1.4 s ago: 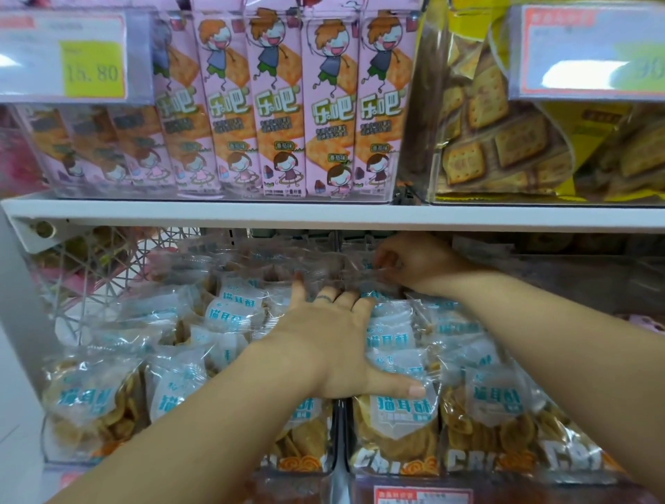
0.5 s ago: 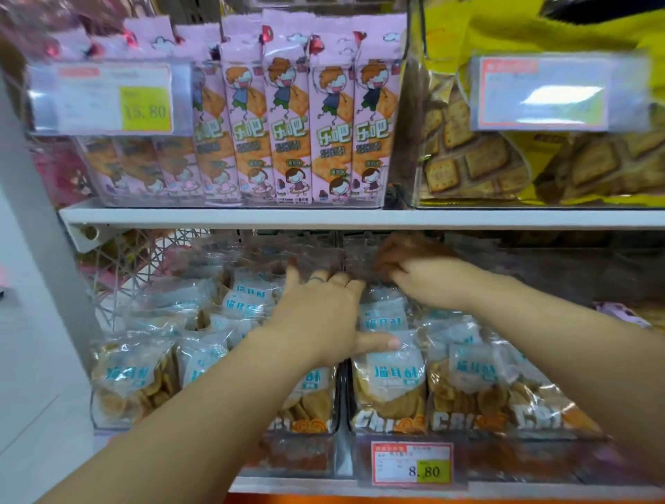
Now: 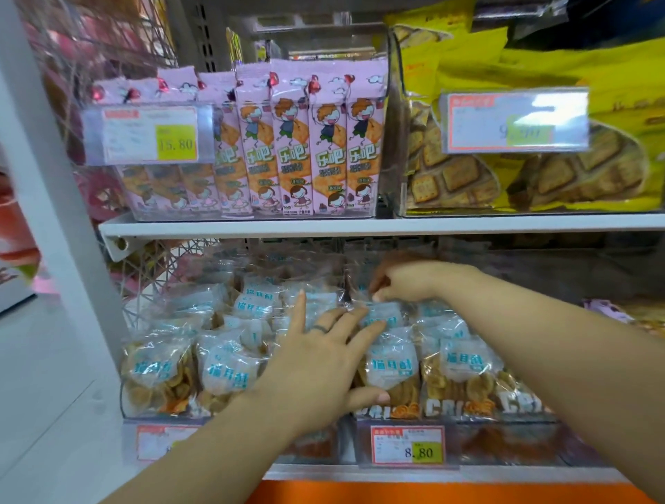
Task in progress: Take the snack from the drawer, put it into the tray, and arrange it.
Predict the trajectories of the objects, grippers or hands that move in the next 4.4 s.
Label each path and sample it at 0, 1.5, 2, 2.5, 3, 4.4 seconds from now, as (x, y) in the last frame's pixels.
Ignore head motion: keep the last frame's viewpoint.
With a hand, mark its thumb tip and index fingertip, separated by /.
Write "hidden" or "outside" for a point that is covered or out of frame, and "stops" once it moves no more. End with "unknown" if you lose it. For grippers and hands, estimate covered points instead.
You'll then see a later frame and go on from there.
left hand: (392, 390)/(386, 308) (390, 387)/(378, 297) (425, 399)/(405, 300) (362, 376)/(342, 324) (266, 370)/(270, 333) (237, 338)/(249, 283)
right hand: (369, 299)/(370, 296) (368, 277)/(358, 274) (426, 360)/(412, 296) (401, 376)/(391, 295) (264, 371)/(266, 342) (296, 272)/(305, 273)

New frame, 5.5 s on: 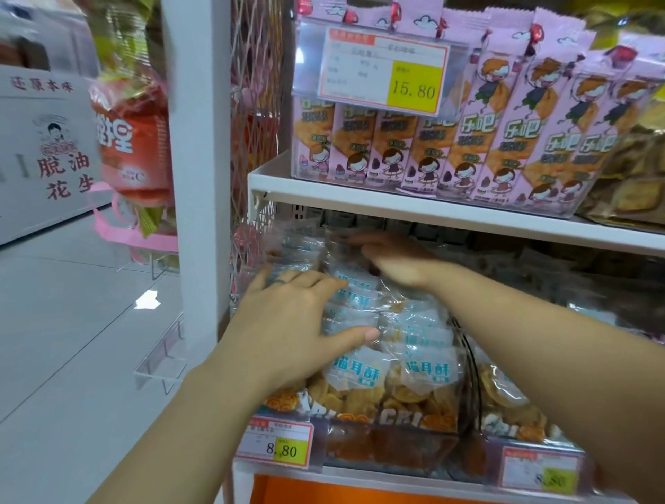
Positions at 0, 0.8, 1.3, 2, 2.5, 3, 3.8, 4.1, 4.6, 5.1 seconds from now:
left hand: (380, 330)/(353, 269) (385, 330)/(353, 274) (384, 330)/(352, 275) (302, 359)/(294, 301) (287, 397)/(296, 339) (290, 386)/(307, 329) (343, 393)/(346, 339) (340, 421)/(351, 339) (340, 425)/(350, 339) (349, 401)/(345, 331)
right hand: (355, 242)/(336, 240) (397, 246)/(393, 260) (396, 259)/(396, 257) (361, 425)/(342, 362) (355, 420)/(334, 367) (340, 391)/(325, 330) (343, 295)/(347, 282) (351, 313)/(331, 293) (356, 310)/(326, 299) (362, 305)/(350, 263)

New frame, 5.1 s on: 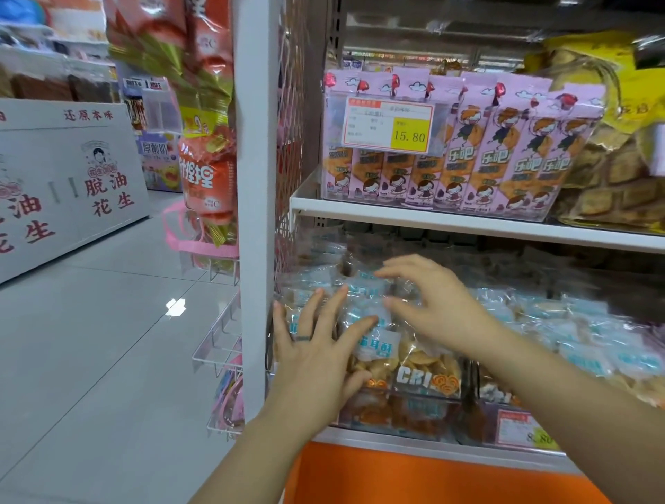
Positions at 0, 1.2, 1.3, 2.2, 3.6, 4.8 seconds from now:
left hand: (370, 373)/(366, 318) (370, 366)/(373, 324) (371, 366)/(374, 325) (307, 346)/(306, 316) (306, 342)/(306, 315) (371, 435)/(378, 396)
right hand: (379, 296)/(368, 263) (402, 301)/(407, 273) (402, 304)/(408, 274) (318, 263)/(330, 253) (327, 262)/(332, 248) (439, 446)/(412, 405)

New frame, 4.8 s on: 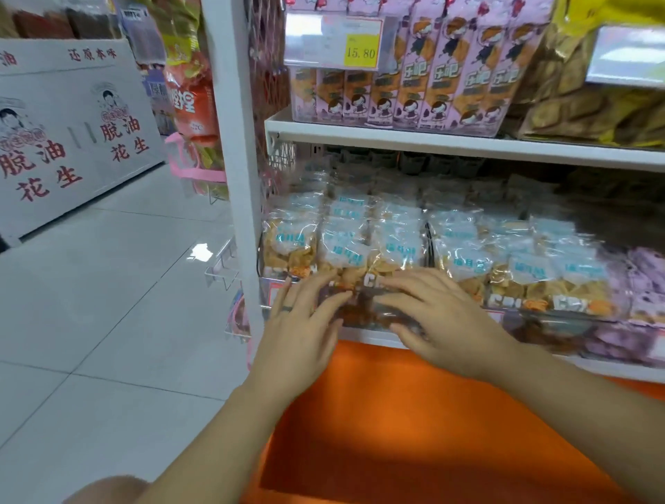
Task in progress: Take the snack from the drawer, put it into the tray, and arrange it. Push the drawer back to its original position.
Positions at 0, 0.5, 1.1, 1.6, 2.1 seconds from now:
orange drawer: (447, 431) (447, 431) (587, 494) (552, 437) (505, 402)
left hand: (338, 318)/(347, 293) (536, 487)/(533, 471) outside/(533, 490) (464, 418)/(468, 399) (444, 404)/(425, 349)
right hand: (388, 325)/(373, 300) outside outside/(608, 497) (606, 418)/(632, 398) (548, 396)/(573, 375)

